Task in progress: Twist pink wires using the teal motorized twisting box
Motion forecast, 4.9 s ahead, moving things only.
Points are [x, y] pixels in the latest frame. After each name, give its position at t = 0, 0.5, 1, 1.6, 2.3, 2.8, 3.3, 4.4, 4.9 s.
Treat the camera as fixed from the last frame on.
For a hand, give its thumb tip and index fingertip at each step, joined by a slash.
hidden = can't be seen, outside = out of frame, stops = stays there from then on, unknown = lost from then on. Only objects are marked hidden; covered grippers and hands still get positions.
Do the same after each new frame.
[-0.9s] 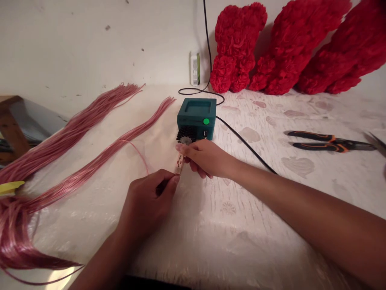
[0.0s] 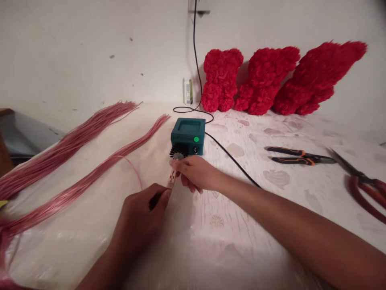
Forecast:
single thin pink wire: [141, 182] [140, 182] [143, 181] [141, 182] [141, 183] [137, 186] [137, 190] [133, 194] [125, 196]
left hand: [167, 191]/[169, 200] [168, 190]/[169, 201] [170, 191]/[171, 194] [166, 192]/[169, 197] [167, 193]/[169, 200] [165, 197]/[165, 207] [160, 210]/[162, 217] [160, 210]/[172, 217] [153, 213]/[161, 220]
right hand: [168, 163]/[179, 181] [197, 134]/[198, 131] [197, 136]/[195, 131] [197, 136]/[195, 131] [197, 138]/[196, 132] [197, 138]/[196, 133] [197, 138]/[196, 133] [196, 139]/[197, 132] [194, 138]/[196, 130]

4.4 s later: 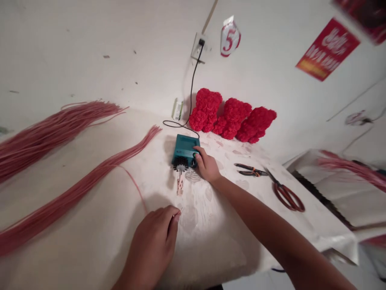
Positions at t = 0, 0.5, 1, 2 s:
single thin pink wire: [144, 203] [142, 204] [151, 205] [152, 205]

